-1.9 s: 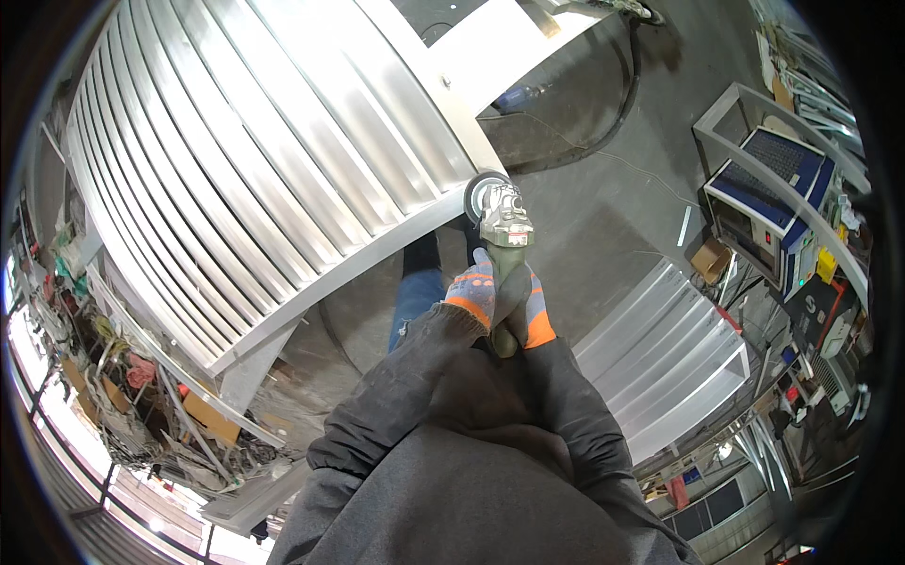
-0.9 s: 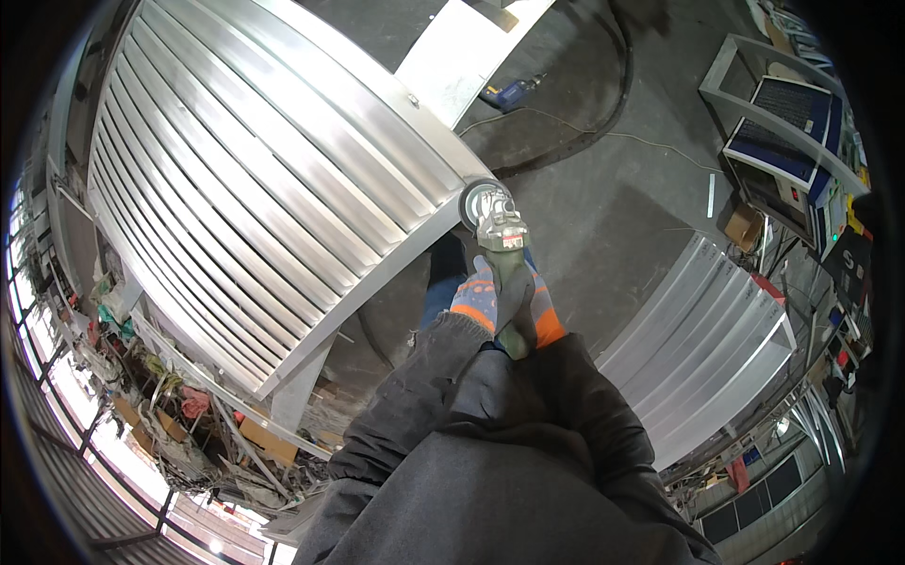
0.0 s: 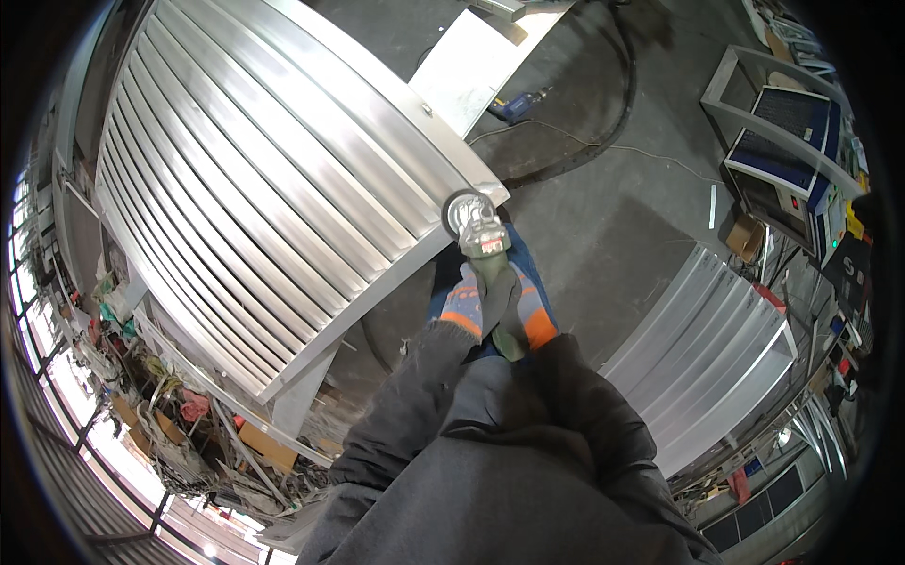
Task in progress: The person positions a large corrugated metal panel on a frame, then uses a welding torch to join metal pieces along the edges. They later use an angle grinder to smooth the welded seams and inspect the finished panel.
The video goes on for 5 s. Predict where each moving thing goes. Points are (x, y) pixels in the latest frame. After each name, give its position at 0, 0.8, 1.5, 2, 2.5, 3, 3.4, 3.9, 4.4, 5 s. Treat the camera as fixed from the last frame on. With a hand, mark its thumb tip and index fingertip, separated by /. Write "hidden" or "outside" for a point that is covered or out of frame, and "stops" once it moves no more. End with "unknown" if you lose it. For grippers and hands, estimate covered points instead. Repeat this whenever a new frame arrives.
angle grinder: (485, 250) (561, 221) (540, 223) (564, 258) (397, 314) (368, 441) (412, 490) (469, 480) (441, 431) (397, 428)
left hand: (504, 286)/(485, 271) (582, 265)/(562, 239) (543, 259)/(532, 238) (525, 338)/(526, 316) (456, 370)/(449, 348) (406, 422)/(399, 415) (414, 492)/(406, 483) (466, 485)/(466, 482) (435, 437)/(432, 430) (388, 428)/(391, 418)
right hand: (486, 276)/(481, 264) (566, 250)/(551, 242) (534, 245)/(521, 239) (542, 271)/(542, 262) (414, 328)/(415, 330) (375, 462)/(385, 456) (402, 455)/(408, 448) (372, 431)/(369, 420) (384, 538)/(384, 533) (360, 525)/(361, 524)

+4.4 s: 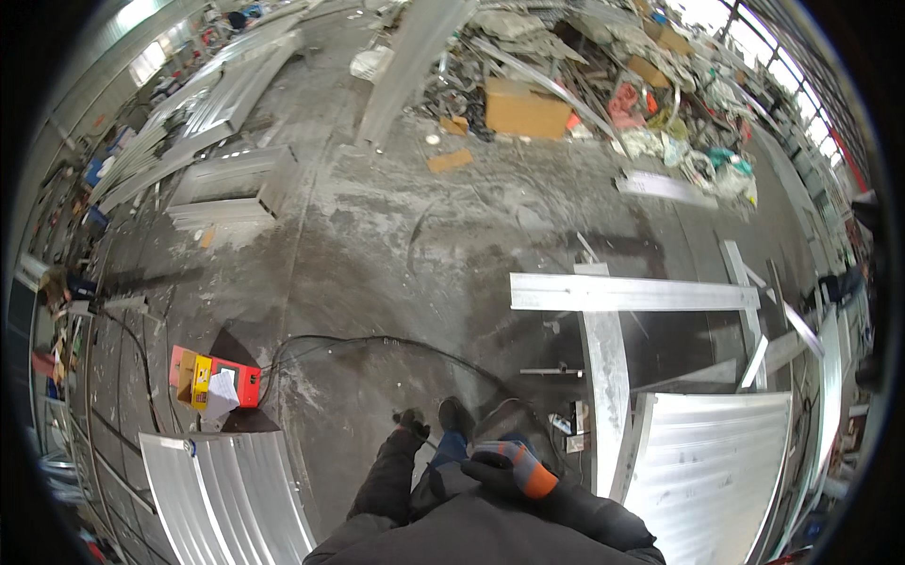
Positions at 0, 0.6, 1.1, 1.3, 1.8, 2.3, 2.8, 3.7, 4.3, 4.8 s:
angle grinder: (409, 422) (460, 394) (526, 364) hidden hidden hidden hidden hidden hidden hidden
large corrugated metal panel: (710, 477) (710, 477) (710, 477) (710, 477) (710, 477) (710, 477) (710, 477) (710, 477) (710, 516) (708, 529)
left hand: (407, 408)/(415, 408) (471, 388)/(473, 398) (435, 374)/(432, 386) (408, 386)/(406, 390) (427, 340)/(422, 346) (482, 353)/(472, 358) (516, 404)/(507, 403) (577, 503)/(570, 495) (617, 449)/(601, 450) (658, 428)/(646, 430)
right hand: (470, 468)/(473, 470) (505, 405)/(500, 397) (551, 368)/(544, 365) (550, 363)/(548, 362) (494, 381)/(496, 384) (467, 474)/(470, 474) (432, 502)/(430, 503) outside outside outside

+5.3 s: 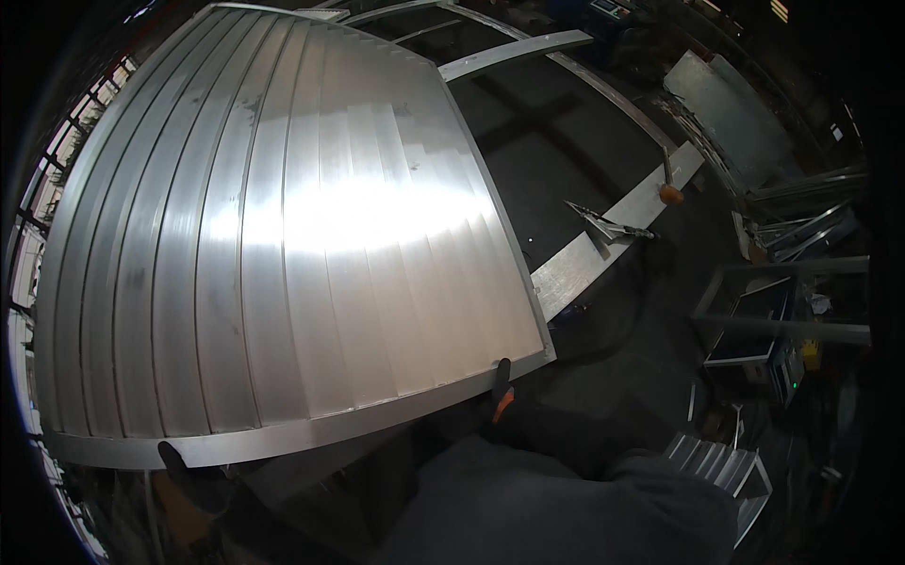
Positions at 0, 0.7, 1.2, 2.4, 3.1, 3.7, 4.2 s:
large corrugated metal panel: (283, 226) (423, 54) (580, 15) (572, 90) (599, 102) (306, 126) (245, 173)
left hand: (168, 451)/(183, 420) (675, 348)/(563, 265) (693, 320)/(667, 289) (642, 361)/(617, 339) (714, 373)/(679, 360) unknown
right hand: (506, 361)/(474, 371) (556, 326)/(562, 352) unknown

